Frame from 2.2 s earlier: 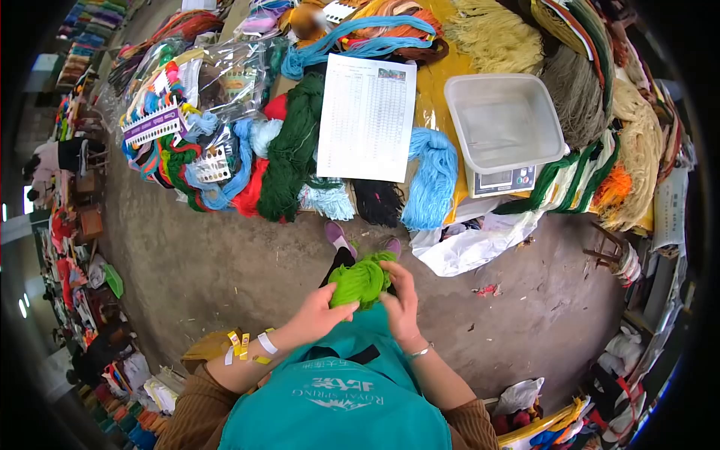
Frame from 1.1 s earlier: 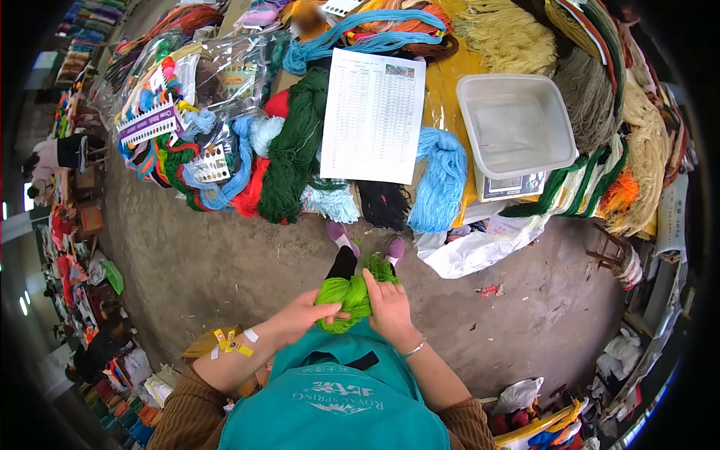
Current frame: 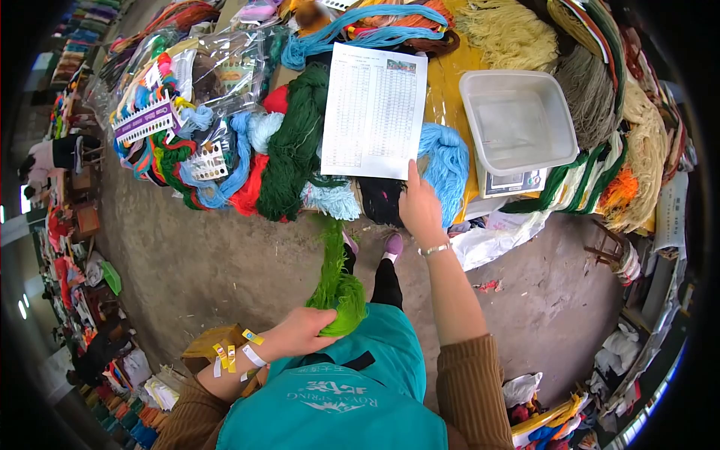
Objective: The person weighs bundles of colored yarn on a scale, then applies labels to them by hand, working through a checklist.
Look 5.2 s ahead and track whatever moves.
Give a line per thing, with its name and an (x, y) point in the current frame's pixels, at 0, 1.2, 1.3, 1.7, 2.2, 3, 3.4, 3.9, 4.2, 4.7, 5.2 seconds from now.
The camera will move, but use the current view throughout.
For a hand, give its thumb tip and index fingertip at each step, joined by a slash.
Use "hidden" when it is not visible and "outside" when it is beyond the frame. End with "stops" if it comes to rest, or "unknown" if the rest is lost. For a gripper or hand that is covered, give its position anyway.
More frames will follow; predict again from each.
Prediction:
large bright green yarn bundle: (338, 295) (335, 292) (339, 266) (320, 314) (341, 291) (315, 297) (315, 309) (313, 313) (329, 290) (323, 296) (319, 287)
left hand: (341, 339)/(329, 328) (334, 327)/(323, 314) (334, 321)/(328, 306) (323, 330)/(323, 306) (312, 367)/(333, 349) (295, 314)/(331, 297) (285, 289)/(330, 276) (272, 303)/(341, 291) (314, 318)/(333, 325) (319, 322)/(319, 334) (317, 318)/(318, 330)
right hand: (408, 195)/(415, 162) (309, 255)/(308, 242) (304, 307)/(294, 284) (340, 336)/(342, 323) (376, 277)/(367, 274) (340, 344)/(328, 315) (311, 360)/(323, 360) (314, 364)/(326, 361) (357, 328)/(349, 307) (391, 190)/(395, 154) (391, 185)/(390, 152)

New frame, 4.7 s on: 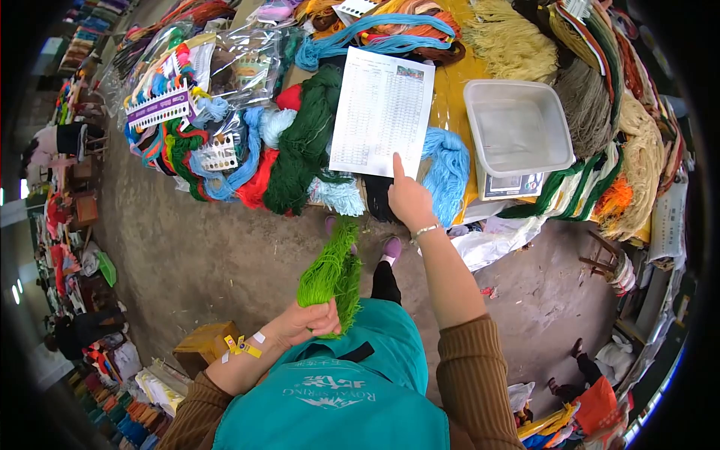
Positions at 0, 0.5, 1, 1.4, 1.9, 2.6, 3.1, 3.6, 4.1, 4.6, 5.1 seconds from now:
large bright green yarn bundle: (330, 281) (326, 273) (324, 269) (306, 266) (287, 254) (312, 241) (325, 233) (329, 226) stops
left hand: (326, 306)/(324, 320) (323, 303)/(323, 316) (321, 300)/(321, 314) (300, 297)/(303, 313) (286, 277)/(300, 295) (306, 252)/(326, 266) (320, 240)/(338, 256) (323, 238)/(343, 253) stops
right hand: (395, 188)/(400, 154) (395, 183)/(395, 153) (393, 192)/(394, 161) (393, 173)/(399, 142) (406, 153)/(412, 123) (403, 143)/(403, 114) (404, 140)/(404, 112) (409, 128)/(418, 98) (413, 120)/(416, 91) (410, 118)/(413, 90) (408, 115)/(410, 86)

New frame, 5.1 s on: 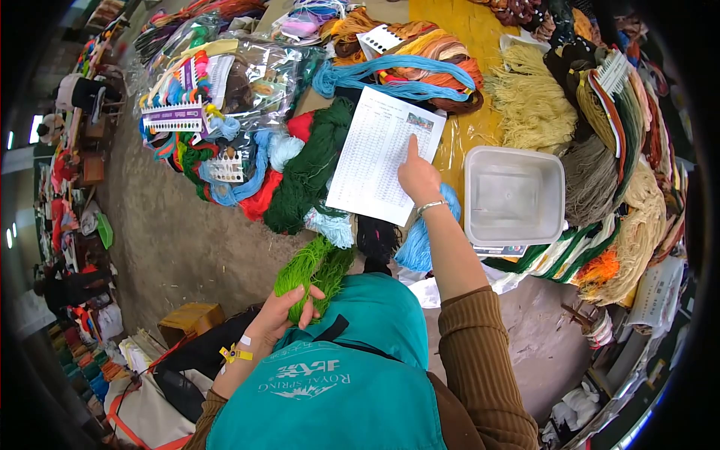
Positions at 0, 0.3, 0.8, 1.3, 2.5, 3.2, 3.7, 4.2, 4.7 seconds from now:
large bright green yarn bundle: (309, 272) (310, 273) (304, 276) (289, 285) (307, 304) (221, 298) (188, 258) (217, 310) (389, 341)
small bright green yarn bundle: hidden hidden hidden hidden hidden (482, 341) (559, 363) (622, 411) (658, 362)
left hand: (302, 285)/(319, 296) (303, 285)/(320, 296) (297, 291)/(315, 300) (281, 293)/(304, 268) (296, 317)/(300, 312) (142, 255)/(147, 261) (150, 247)/(153, 255) (188, 295)/(203, 255) (414, 379)/(415, 367)
right hand: (409, 167)/(417, 137) (409, 167)/(417, 137) (358, 235)/(357, 209) (301, 312)/(301, 294) (366, 294)/(363, 308) (572, 368)/(568, 365) unknown

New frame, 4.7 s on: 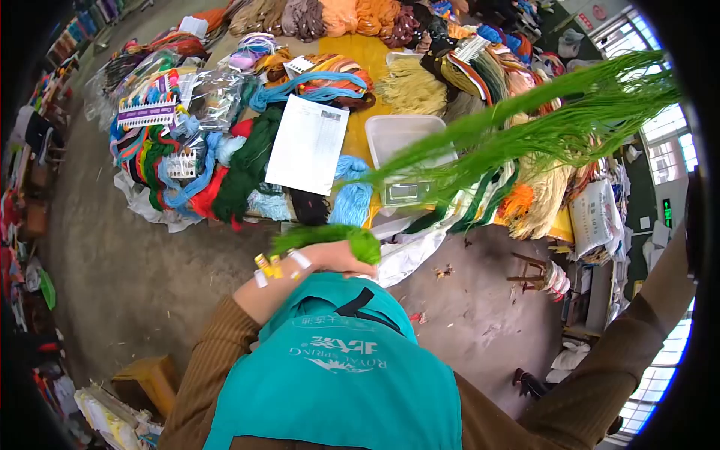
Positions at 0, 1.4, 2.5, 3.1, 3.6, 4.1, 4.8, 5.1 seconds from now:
large bright green yarn bundle: (338, 238) (185, 306) (156, 260) (189, 279) (172, 297) (207, 286) (245, 266) (253, 268)
small bright green yarn bundle: (551, 124) (569, 236) (226, 235) (430, 225) (517, 114) (453, 106) (415, 150) (415, 150)
left hand: (374, 271)/(370, 266) (117, 286)/(116, 295) (134, 223)/(144, 241) (154, 262)/(158, 262) (132, 283)/(138, 287) (141, 293)/(155, 276) (207, 272)/(220, 251) (206, 280)/(222, 261)

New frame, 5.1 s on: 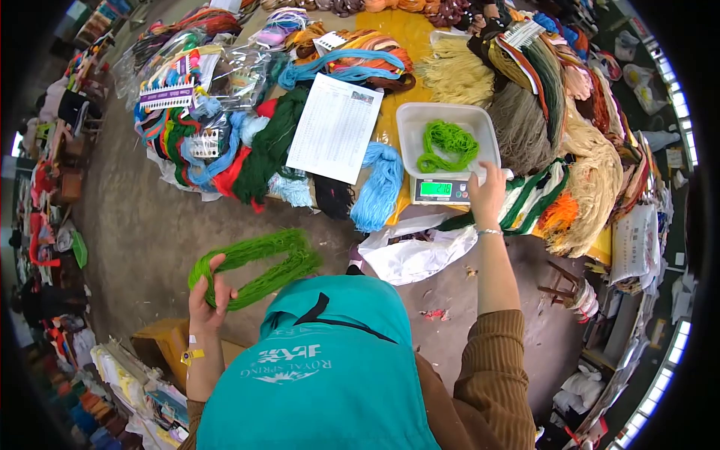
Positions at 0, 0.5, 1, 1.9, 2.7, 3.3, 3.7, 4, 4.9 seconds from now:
large bright green yarn bundle: (250, 265) (243, 271) (251, 262) (257, 257) (258, 263) (263, 257) (260, 251) (256, 251) (264, 257)
left hand: (200, 276)/(220, 256) (195, 282)/(211, 287) (199, 280)/(215, 284) (225, 260)/(247, 253) (272, 270)/(286, 245) (276, 267)/(293, 246) (276, 259)/(285, 244) (271, 256)/(279, 243) (267, 257)/(292, 244)
right hand: (476, 175)/(483, 164) (455, 146)/(455, 140) (434, 155)/(427, 149) (454, 207)/(455, 191) (290, 270)/(289, 267) (298, 262)/(298, 261) (285, 267)/(282, 272) (297, 254)/(289, 257) (289, 291)/(282, 272)

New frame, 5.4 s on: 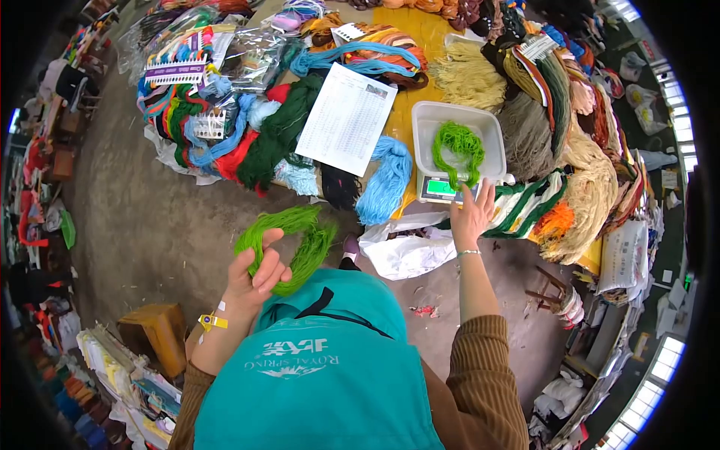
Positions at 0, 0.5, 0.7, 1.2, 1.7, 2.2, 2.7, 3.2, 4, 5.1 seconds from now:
large bright green yarn bundle: (281, 245) (258, 254) (256, 261) (238, 272) (228, 276) (221, 272) (221, 269) (212, 265) (115, 269) (252, 289)
small bright green yarn bundle: (458, 152) (453, 160) (380, 214) (297, 264) (285, 269) (281, 264) (282, 260) (340, 268) (431, 362) hidden
left hand: (246, 250)/(280, 232) (249, 242)/(283, 229) (255, 244)/(297, 228) (262, 287)/(276, 255) (250, 291)/(262, 253) (246, 286)/(255, 250) (244, 282)/(253, 253) (168, 241)/(167, 255) (120, 259)/(141, 220) (299, 323)/(306, 333)
right hand: (458, 203)/(465, 186) (462, 195)/(464, 199) (350, 257)/(345, 248) (281, 290)/(281, 285) (273, 289)/(271, 286) (265, 285)/(264, 280) (268, 285)/(268, 277) (396, 286)/(395, 289) (350, 309)/(356, 303) (308, 280)/(303, 271)

